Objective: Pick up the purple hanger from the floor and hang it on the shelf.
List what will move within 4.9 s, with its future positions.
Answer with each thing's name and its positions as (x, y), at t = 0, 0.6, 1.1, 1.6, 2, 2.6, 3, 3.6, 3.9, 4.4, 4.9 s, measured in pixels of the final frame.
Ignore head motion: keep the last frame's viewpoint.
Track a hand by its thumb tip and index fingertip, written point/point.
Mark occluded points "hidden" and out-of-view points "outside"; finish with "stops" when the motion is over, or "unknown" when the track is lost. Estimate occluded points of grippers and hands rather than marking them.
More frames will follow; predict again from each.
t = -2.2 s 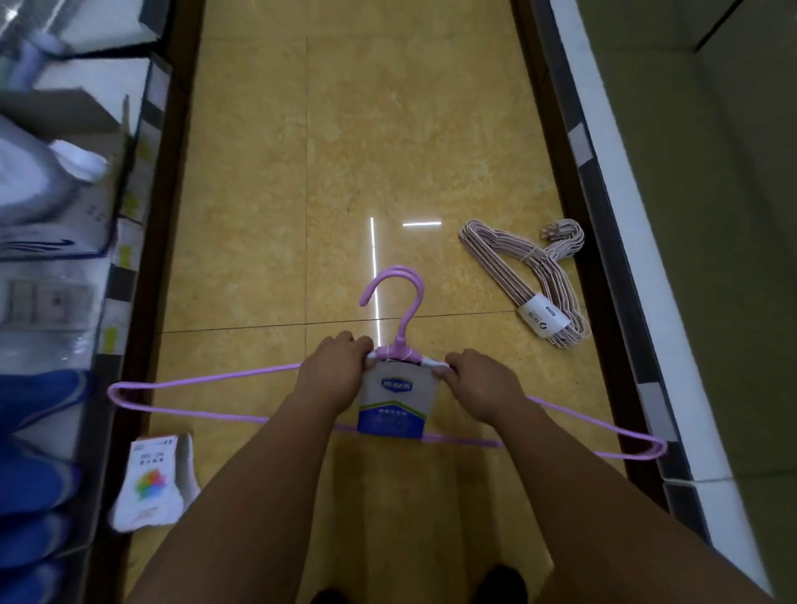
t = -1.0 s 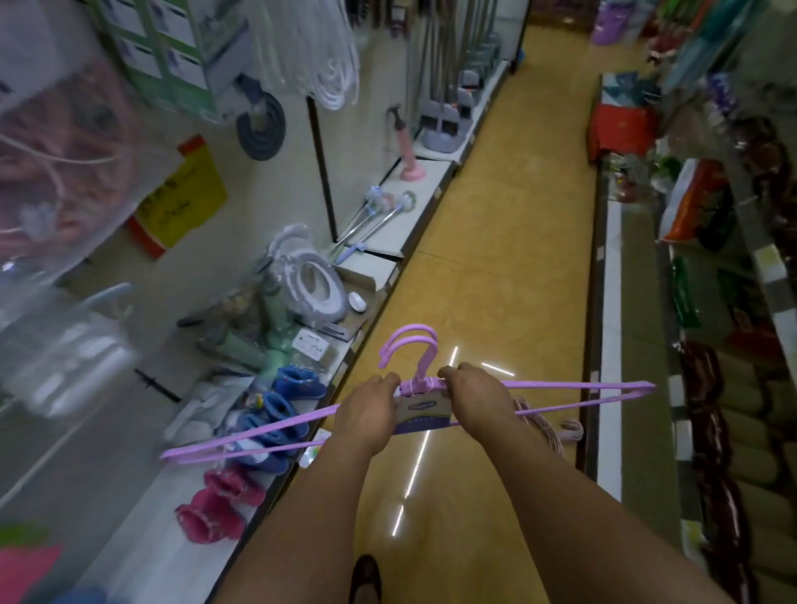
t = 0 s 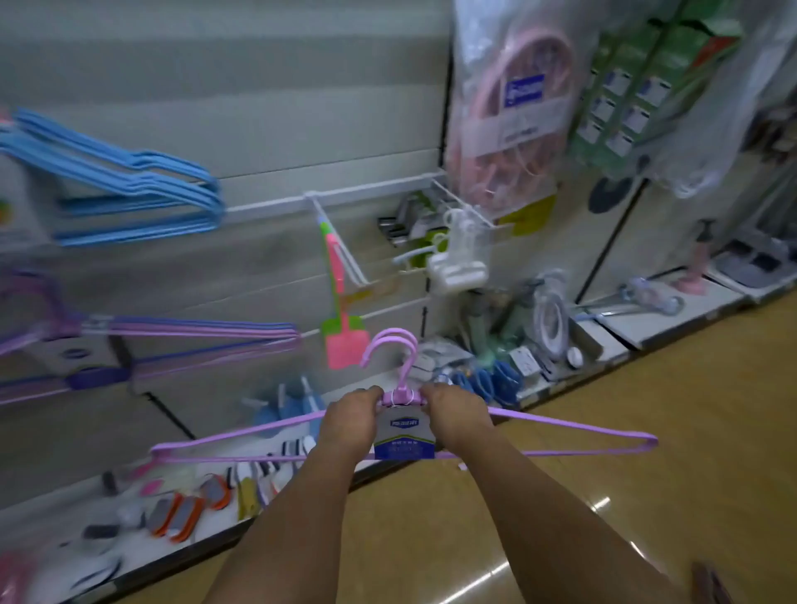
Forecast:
long purple hanger pack: (403, 425) (217, 442) (149, 432) (137, 439) (181, 419) (175, 377) (131, 371) (113, 366) (100, 360) (87, 370) (91, 359)
left hand: (373, 405)/(380, 403) (160, 430)/(183, 417) (85, 422)/(102, 405) (83, 421)/(91, 417) (134, 400)/(140, 400) (130, 360)/(137, 351) (90, 360)/(94, 356) (68, 355)/(76, 345) (40, 349)/(53, 334) (40, 352)/(46, 351) (46, 349)/(45, 345)
right hand: (433, 399)/(426, 393) (206, 412)/(217, 407) (139, 402)/(133, 394) (109, 406)/(118, 399) (160, 385)/(169, 382) (169, 357)/(168, 350) (116, 347)/(121, 343) (98, 346)/(104, 345) (84, 340)/(90, 340) (71, 338)/(86, 340) (93, 337)/(98, 323)

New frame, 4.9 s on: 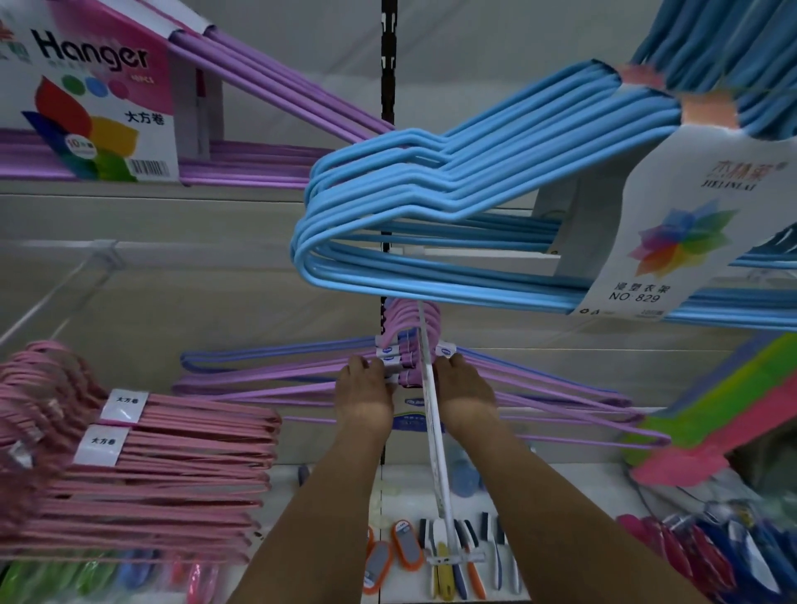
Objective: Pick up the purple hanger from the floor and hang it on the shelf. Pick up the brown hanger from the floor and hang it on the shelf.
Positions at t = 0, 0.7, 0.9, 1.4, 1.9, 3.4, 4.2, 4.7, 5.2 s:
left hand: (385, 379)/(377, 369) (443, 468)/(419, 436) (558, 539)/(524, 490) outside unknown
right hand: (442, 382)/(439, 361) (516, 447)/(529, 420) (666, 549)/(671, 519) outside unknown

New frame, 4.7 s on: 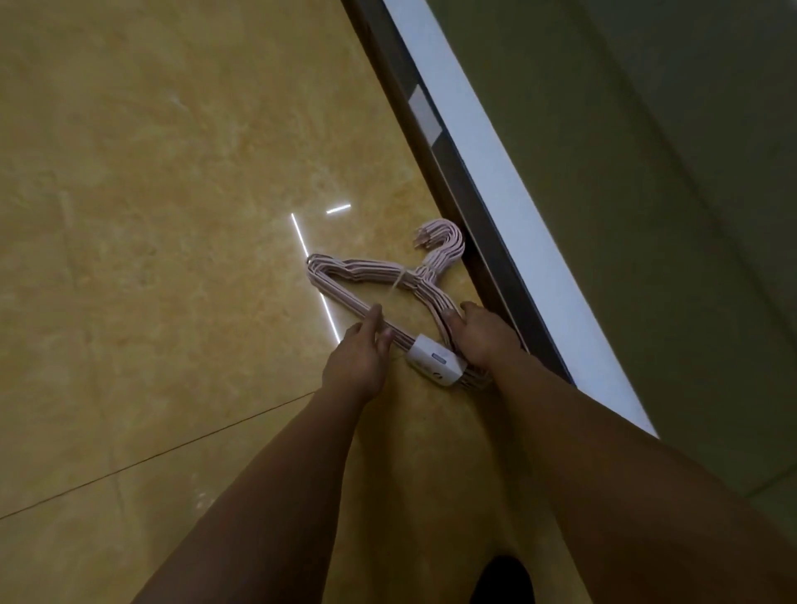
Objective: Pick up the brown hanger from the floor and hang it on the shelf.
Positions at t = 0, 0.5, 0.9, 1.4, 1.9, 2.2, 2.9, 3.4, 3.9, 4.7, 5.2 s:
brown hanger bundle: (398, 305) (391, 327) (372, 322) (275, 208) hidden hidden hidden hidden hidden hidden hidden
left hand: (388, 323)/(376, 298) (371, 314)/(364, 315) (334, 312)/(317, 278) outside/(38, 100) unknown
right hand: (447, 304)/(459, 311) (407, 345)/(438, 339) (409, 339)/(414, 345) (420, 45)/(380, 92) unknown

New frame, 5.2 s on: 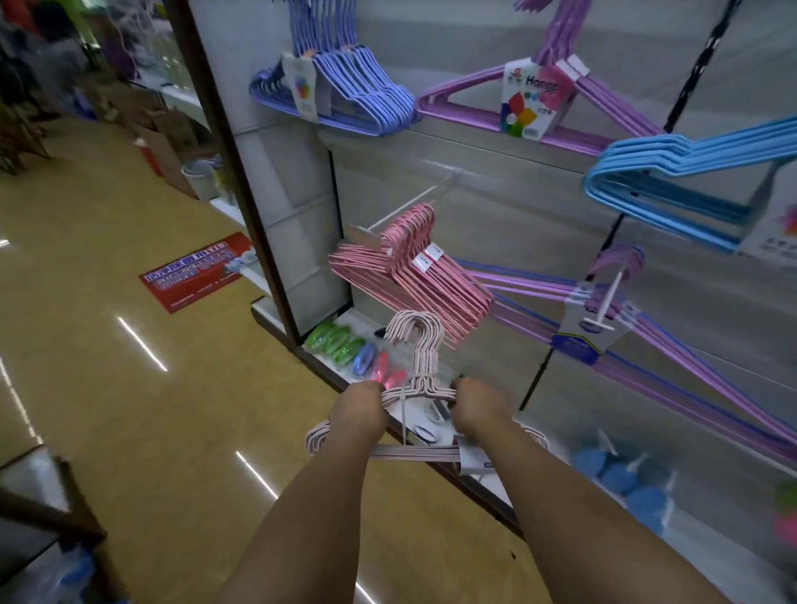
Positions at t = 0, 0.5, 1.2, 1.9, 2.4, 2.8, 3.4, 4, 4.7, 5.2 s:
brown hanger bundle: (422, 411) (373, 364) (412, 262) outside outside outside outside outside outside outside
left hand: (378, 405)/(381, 397) (331, 349)/(341, 342) (375, 244)/(389, 235) outside outside outside outside outside outside outside
right hand: (458, 402)/(453, 395) (401, 364)/(403, 363) (435, 261)/(447, 263) outside outside outside outside outside outside outside

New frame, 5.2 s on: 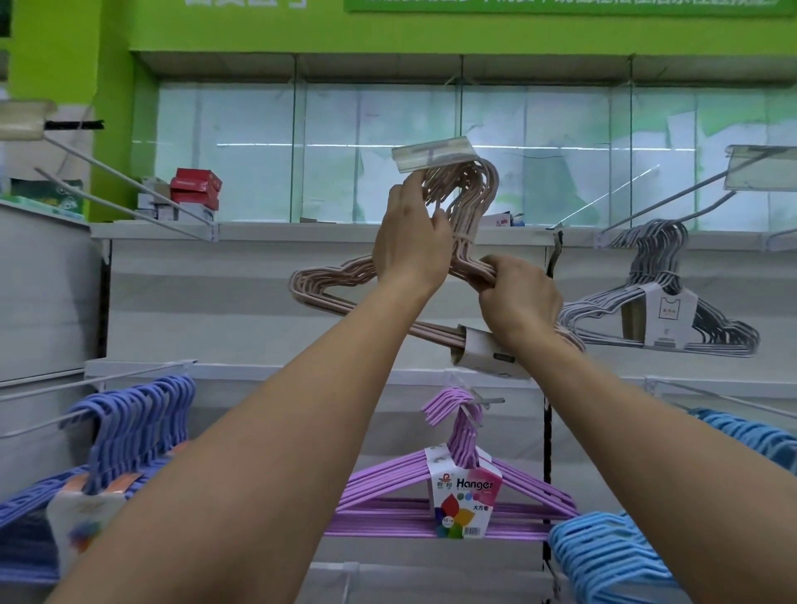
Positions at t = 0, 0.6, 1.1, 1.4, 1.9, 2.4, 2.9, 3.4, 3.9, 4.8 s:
brown hanger bundle: (438, 291) (430, 326) (427, 340) (442, 337) (439, 338) (433, 336) (430, 335) (435, 328) (442, 307) (433, 299)
clear price tag holder: (433, 153) (433, 153) (433, 153) (433, 153) (433, 153) (430, 166) (437, 169) stops
left hand: (432, 203)/(422, 169) (433, 207)/(410, 196) (415, 216)/(415, 225) (427, 216)/(427, 223) (417, 222)/(421, 231) (414, 224)/(421, 234) (415, 222)/(420, 233) (433, 209)/(432, 215) (444, 188)/(448, 188) (422, 188)/(424, 185)
right hand: (483, 274)/(476, 268) (469, 308)/(454, 287) (429, 318)/(439, 282) (478, 197)/(494, 145) (482, 221)/(477, 174) (439, 225)/(412, 170) (429, 210)/(418, 191) (432, 224)/(426, 216) (459, 184)/(443, 181) (446, 189)/(427, 190)

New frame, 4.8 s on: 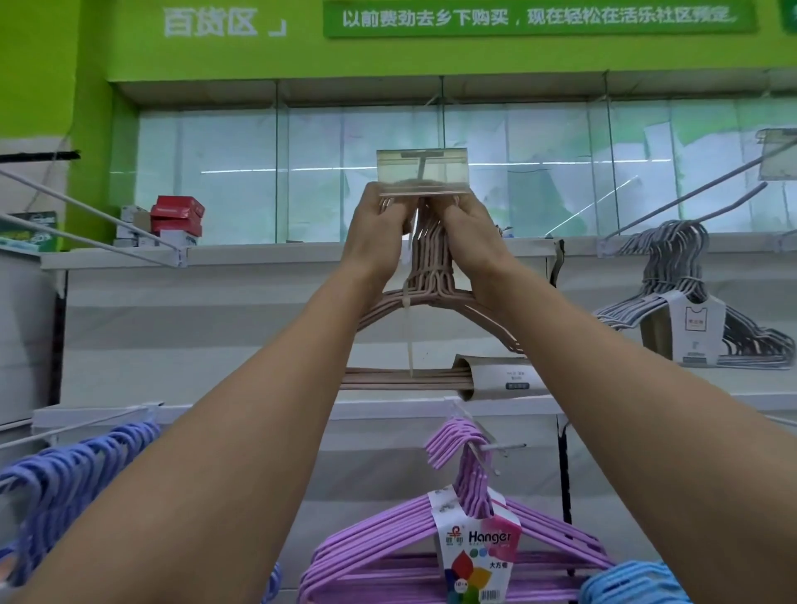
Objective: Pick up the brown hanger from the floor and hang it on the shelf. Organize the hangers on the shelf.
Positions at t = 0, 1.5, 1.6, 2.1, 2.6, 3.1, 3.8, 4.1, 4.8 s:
brown hanger bundle: (430, 321) (420, 338) (418, 338) (423, 337) (421, 337) (432, 333) stops
gray hanger bundle: (689, 326) (689, 326) (689, 326) (689, 326) (689, 326) (689, 326) (679, 328) (664, 327) (674, 328)
left hand: (410, 193)/(412, 191) (414, 309)/(403, 300) (412, 309)/(401, 299) (402, 319)/(399, 301) (427, 413)/(428, 417) (680, 437)/(660, 468) (668, 289)/(634, 293) (648, 295)/(619, 303) (634, 316)/(636, 283)
right hand: (439, 193)/(417, 196) (439, 309)/(442, 320) (438, 310)/(440, 319) (452, 322)/(459, 313) (529, 378)/(523, 366) (764, 319)/(752, 333) (687, 284)/(676, 289) (666, 283)/(659, 302) (677, 283)/(678, 288)

